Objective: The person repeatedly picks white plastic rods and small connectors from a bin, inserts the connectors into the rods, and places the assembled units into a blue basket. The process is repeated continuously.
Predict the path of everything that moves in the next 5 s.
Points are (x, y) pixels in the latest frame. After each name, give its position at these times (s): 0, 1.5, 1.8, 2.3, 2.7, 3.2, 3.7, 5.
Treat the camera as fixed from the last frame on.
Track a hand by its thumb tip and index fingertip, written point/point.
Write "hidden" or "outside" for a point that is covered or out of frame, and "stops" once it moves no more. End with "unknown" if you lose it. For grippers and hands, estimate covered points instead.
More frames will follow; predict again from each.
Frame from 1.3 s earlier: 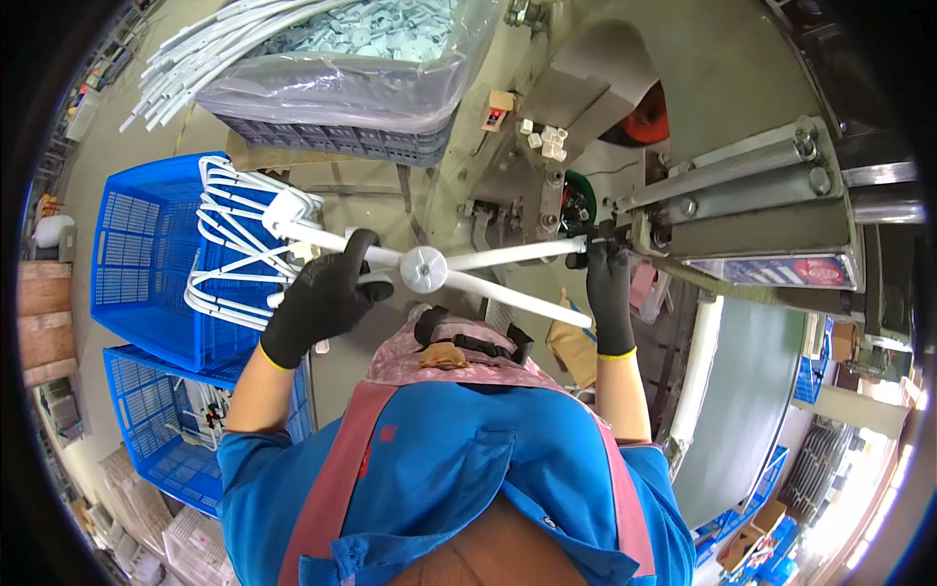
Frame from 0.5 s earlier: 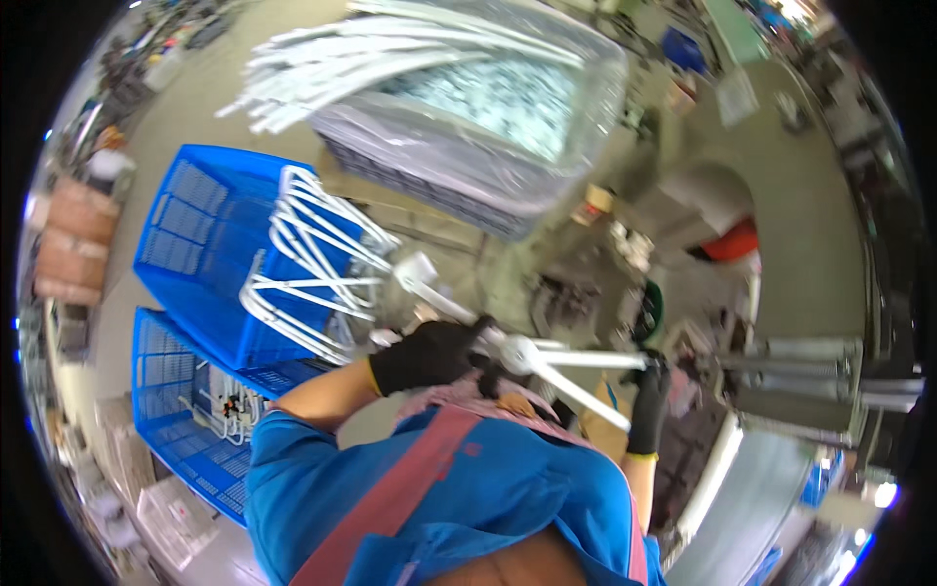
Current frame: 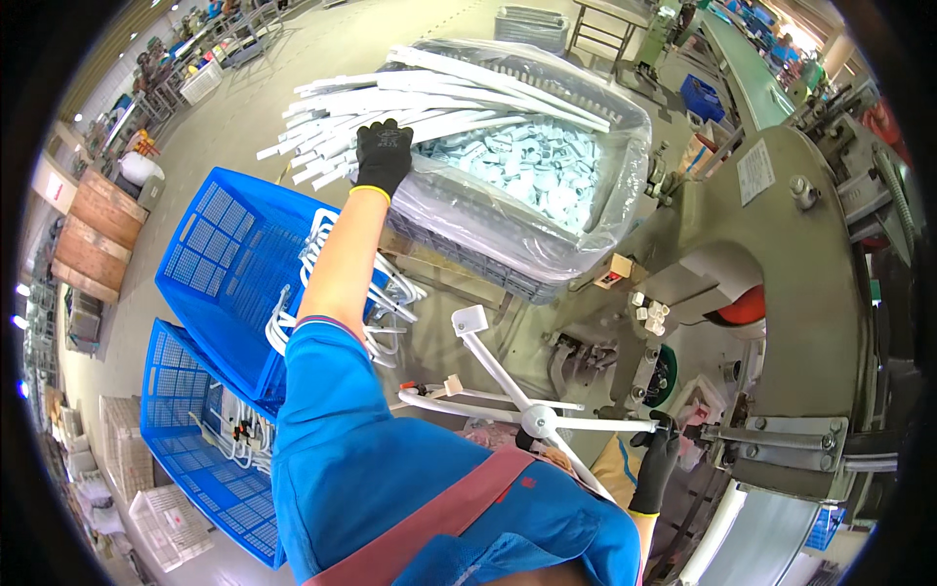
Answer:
white folding tube frame with round hubs: (539, 420) (525, 397) (525, 399) (504, 404) (539, 426) (530, 417) (525, 406) (530, 416)
white curved tube: (403, 135) (574, 414) (571, 413) (556, 399) (576, 390) (572, 388) (568, 400) hidden
left hand: (402, 147)/(403, 138) (427, 294)/(440, 285) (425, 301)/(437, 289) (408, 317)/(425, 311) (553, 391)/(558, 361) (555, 393)/(555, 375) (502, 431)/(520, 379) (536, 458)/(570, 420)
right hand: (665, 423)/(651, 416) (659, 509)/(666, 492) (660, 503)/(664, 487) (635, 456)/(644, 436) (645, 435)/(661, 409) (634, 431)/(643, 403) (642, 426)/(646, 417) (600, 450)/(606, 441)

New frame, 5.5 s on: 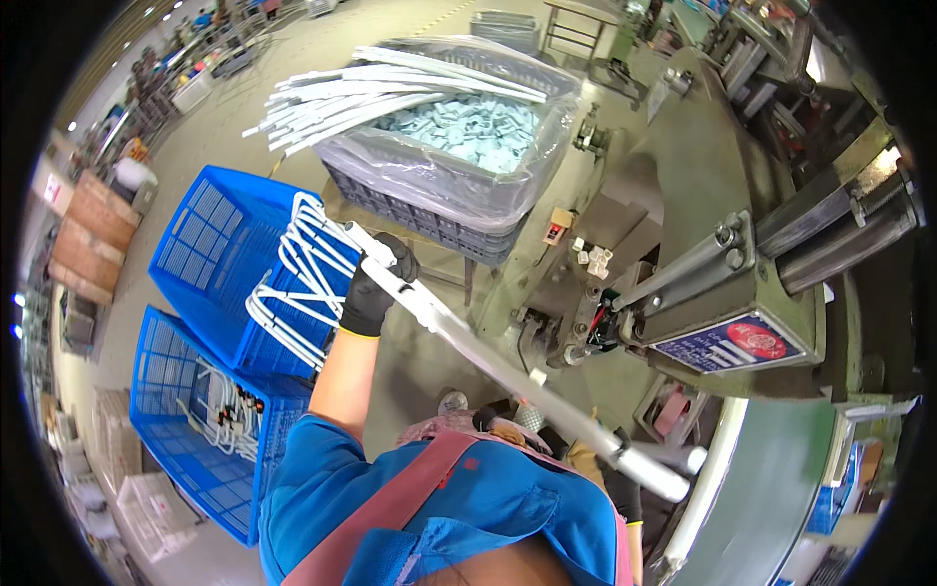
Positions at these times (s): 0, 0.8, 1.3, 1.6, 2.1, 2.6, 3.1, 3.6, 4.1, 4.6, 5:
white folding tube frame with round hubs: (490, 359) (540, 385) (521, 378) (517, 377) (540, 371) (590, 415) (569, 377) (557, 346) stops
round pale plastic connector: hidden hidden hidden hidden (558, 207) (590, 347) stops
left hand: (391, 272)/(399, 256) (461, 134)/(453, 132) (473, 133)/(468, 133) (500, 141)/(494, 138) (553, 222)/(564, 199) (586, 359)/(604, 335) (477, 340)/(475, 333) (467, 305)/(467, 306) (474, 300)/(468, 288) (542, 412)/(553, 395) (565, 414)/(566, 403)
right hand: (610, 458)/(613, 443) (565, 435)/(579, 415) (543, 432)/(557, 420) (548, 432)/(553, 422) (572, 422)/(577, 403) (627, 436)/(625, 409) (624, 392)/(623, 363) (613, 375)/(615, 350) (629, 343)/(616, 336) (601, 371)/(609, 340) (596, 364)/(614, 338)

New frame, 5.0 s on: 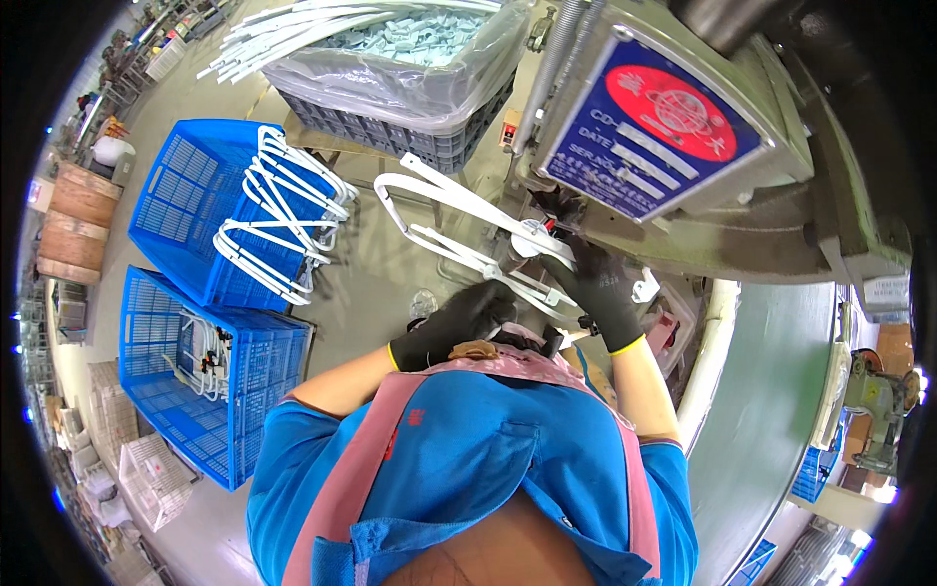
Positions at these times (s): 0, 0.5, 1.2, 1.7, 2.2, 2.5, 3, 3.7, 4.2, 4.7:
white folding tube frame with round hubs: (505, 246) (502, 248) (525, 261) (516, 251) (515, 249) (514, 251) (521, 255) (568, 337) (556, 340) (541, 337)
round pale plastic connector cap: hidden hidden (537, 235) (532, 245) (541, 250) (540, 251) (554, 266) (591, 378) (587, 380) (590, 392)
left hand: (509, 316)/(512, 305) (509, 364)/(505, 361) (534, 264)/(546, 228) (509, 209)/(514, 158) (438, 147)/(438, 162) (439, 147)/(444, 151) (424, 140)/(431, 145) (543, 220)/(543, 227) (536, 227)/(535, 234) (361, 98)/(364, 92)
right hand: (548, 263)/(568, 236) (543, 262)/(565, 238) (534, 268)/(557, 241) (545, 269)/(572, 241) (553, 276)/(580, 253) (559, 275)/(580, 250) (569, 302)/(594, 281) (580, 399)/(596, 381) (576, 403)/(589, 386) (575, 400)/(590, 389)

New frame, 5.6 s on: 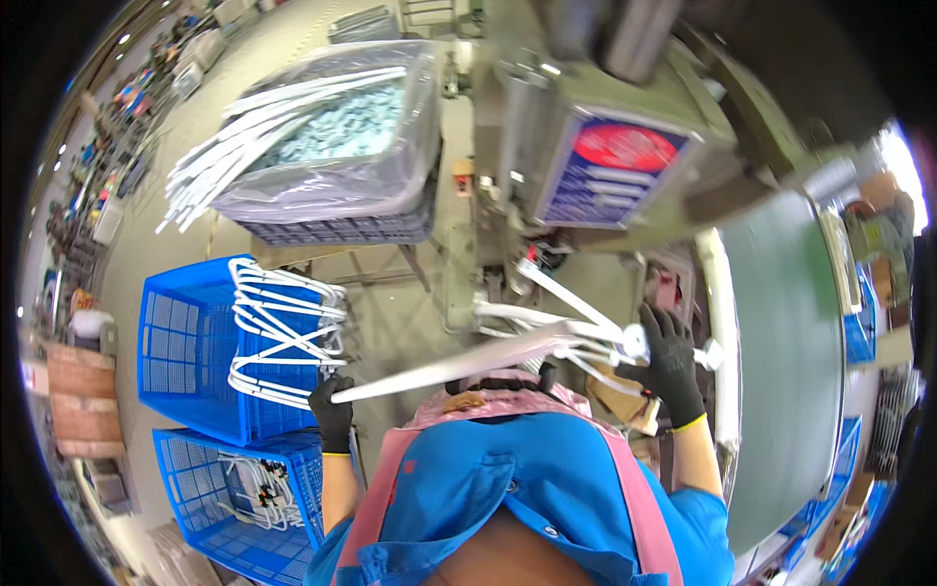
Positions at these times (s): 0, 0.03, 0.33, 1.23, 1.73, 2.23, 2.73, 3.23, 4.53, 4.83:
white folding tube frame with round hubs: (593, 337) (594, 330) (613, 337) (601, 326) (599, 331) (601, 333) (600, 337) (599, 332) (577, 335) (567, 336)
white curved tube: (461, 365) (483, 367) (576, 330) (595, 304) (590, 304) (591, 303) (592, 304) (585, 305) (604, 318) (601, 314)
round pale plastic connector cap: (634, 343) (633, 341) (629, 335) (619, 321) (617, 329) (617, 333) (616, 336) (632, 338) hidden hidden
left hand: (341, 376)/(336, 384) (352, 383)/(346, 390) (427, 384)/(420, 376) (448, 330)/(469, 306) (442, 308)/(467, 287) (442, 309)/(466, 289) (460, 299)/(480, 279) (494, 301)/(503, 273) (516, 271)/(535, 247) (504, 258)/(520, 228)
right hand: (619, 364)/(639, 315) (616, 372)/(640, 315) (651, 334)/(634, 339) (711, 304)/(708, 300) (713, 314)/(711, 308) (713, 316)/(712, 309) (711, 319)/(709, 309) (673, 304)/(691, 286) (570, 292)/(571, 286) (576, 353)/(604, 301)

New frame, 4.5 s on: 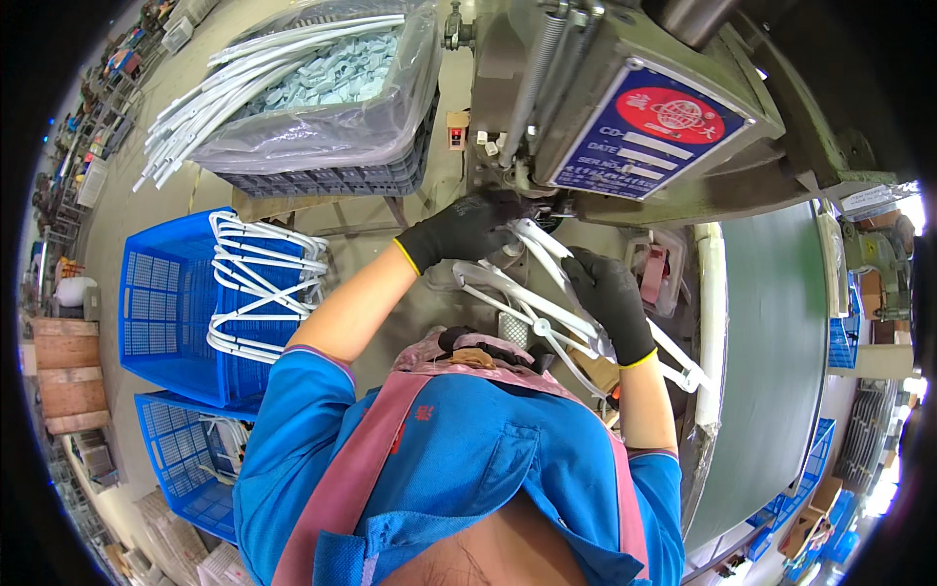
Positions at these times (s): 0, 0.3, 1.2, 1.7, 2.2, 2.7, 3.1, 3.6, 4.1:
white folding tube frame with round hubs: (571, 308) (561, 308) (572, 314) (560, 319) (816, 265) hidden hidden hidden hidden
round pale plastic connector cap: hidden hidden (610, 342) (573, 322) (822, 320) hidden hidden hidden hidden
left hand: (512, 235)/(534, 211) (499, 221)/(520, 190) (497, 217)/(516, 191) (418, 358)/(431, 332) (634, 340)/(641, 296) (405, 476)/(408, 481) (387, 463)/(388, 464) (326, 448)/(329, 449) (289, 435)/(293, 438)
right hand: (568, 263)/(569, 255) (569, 326)/(602, 275) (618, 353)/(632, 316) (591, 311)/(581, 291) (828, 315)/(840, 296) (569, 321)/(560, 305) (420, 371)/(409, 358) (320, 364)/(313, 354) (261, 391)/(254, 384)

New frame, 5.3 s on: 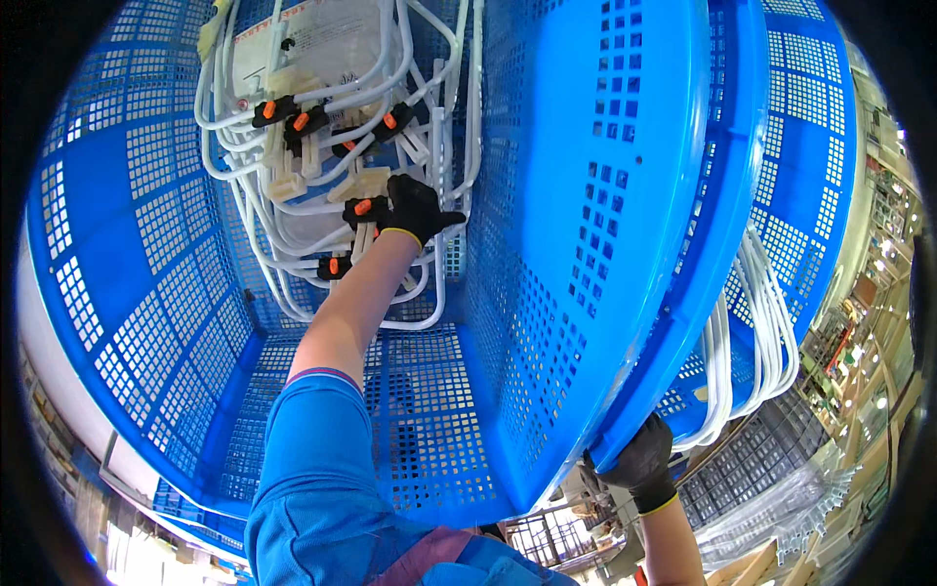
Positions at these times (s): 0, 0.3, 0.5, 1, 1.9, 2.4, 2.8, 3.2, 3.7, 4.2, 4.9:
bunch of white U-shaped tube frames: (392, 212) (403, 205) (402, 254) (406, 234) (327, 462) outside outside outside outside outside outside
left hand: (455, 221)/(422, 186) (472, 215)/(442, 194) (468, 252)/(439, 253) (465, 244)/(459, 227) (352, 550)/(347, 498) outside unknown
right hand: (590, 440)/(606, 425) (597, 434)/(607, 422) (599, 436)/(608, 424) (599, 431)/(612, 420) (504, 496)/(553, 441) outside unknown

